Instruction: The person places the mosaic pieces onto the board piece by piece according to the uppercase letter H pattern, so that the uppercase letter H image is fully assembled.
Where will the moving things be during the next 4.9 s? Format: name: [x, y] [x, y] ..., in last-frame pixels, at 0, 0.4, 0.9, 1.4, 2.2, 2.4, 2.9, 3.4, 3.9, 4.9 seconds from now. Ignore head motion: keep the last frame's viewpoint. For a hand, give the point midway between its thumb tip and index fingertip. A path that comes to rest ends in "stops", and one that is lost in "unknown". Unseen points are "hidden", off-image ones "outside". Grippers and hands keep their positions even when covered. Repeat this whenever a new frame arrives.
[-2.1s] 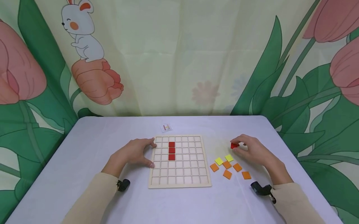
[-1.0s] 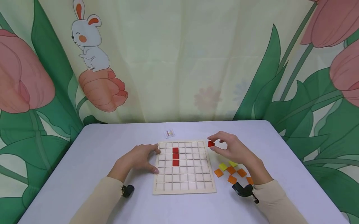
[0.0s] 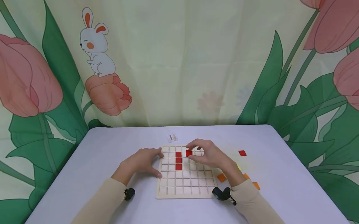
red square mosaic tile: [189, 153] [185, 159] [179, 170] [177, 173] stops
right hand: [189, 154] [185, 158] [178, 169] [175, 174] [180, 168] [182, 163] [194, 158] [207, 157] [221, 152] [239, 150]

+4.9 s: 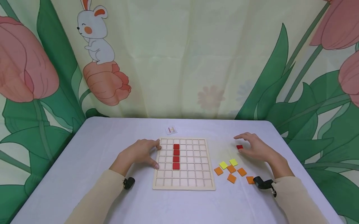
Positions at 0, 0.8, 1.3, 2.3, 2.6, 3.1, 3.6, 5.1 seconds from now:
red square mosaic tile: [240, 147] [240, 149] [241, 146] [214, 141] [205, 145] [191, 154] [182, 161] [176, 172]
right hand: [239, 146] [241, 149] [239, 148] [216, 144] [207, 146] [193, 152] [183, 159] [175, 172]

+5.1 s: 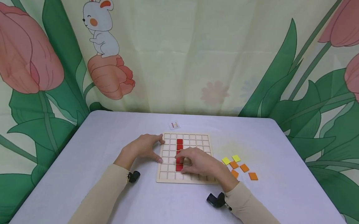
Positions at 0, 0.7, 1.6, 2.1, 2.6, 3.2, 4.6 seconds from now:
yellow square mosaic tile: [226, 161] [226, 161] [226, 161] [226, 161] [226, 160] [226, 160] [213, 146]
right hand: [179, 167] [192, 162] [216, 159] [226, 160] [228, 161] [227, 161] [216, 144]

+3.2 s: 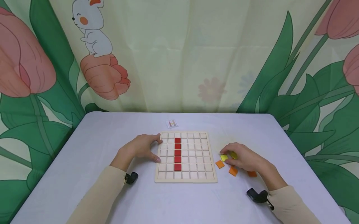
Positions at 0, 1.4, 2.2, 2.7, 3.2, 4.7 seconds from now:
yellow square mosaic tile: [224, 157] [211, 145] [198, 146] [187, 146] [184, 147] [185, 153]
right hand: [225, 159] [213, 143] [199, 143] [189, 143] [185, 147] [190, 152]

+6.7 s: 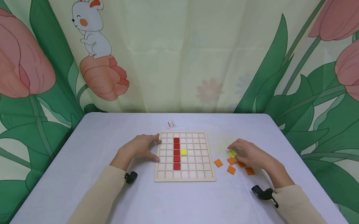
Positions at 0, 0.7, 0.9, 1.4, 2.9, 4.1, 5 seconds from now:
yellow square mosaic tile: [233, 154] [233, 156] [231, 153] [227, 145] [195, 143] [190, 152] [190, 152]
right hand: [234, 154] [234, 158] [232, 156] [227, 145] [195, 143] [191, 152] [204, 150]

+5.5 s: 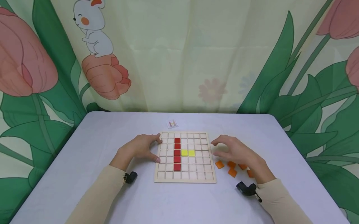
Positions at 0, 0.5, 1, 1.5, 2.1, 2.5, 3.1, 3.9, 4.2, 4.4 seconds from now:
orange square mosaic tile: [219, 164] [219, 164] [219, 164] [219, 160] [217, 146] [209, 142] [201, 139] [198, 140] stops
right hand: [215, 150] [222, 155] [222, 161] [221, 161] [219, 146] [212, 141] [203, 137] [199, 139] stops

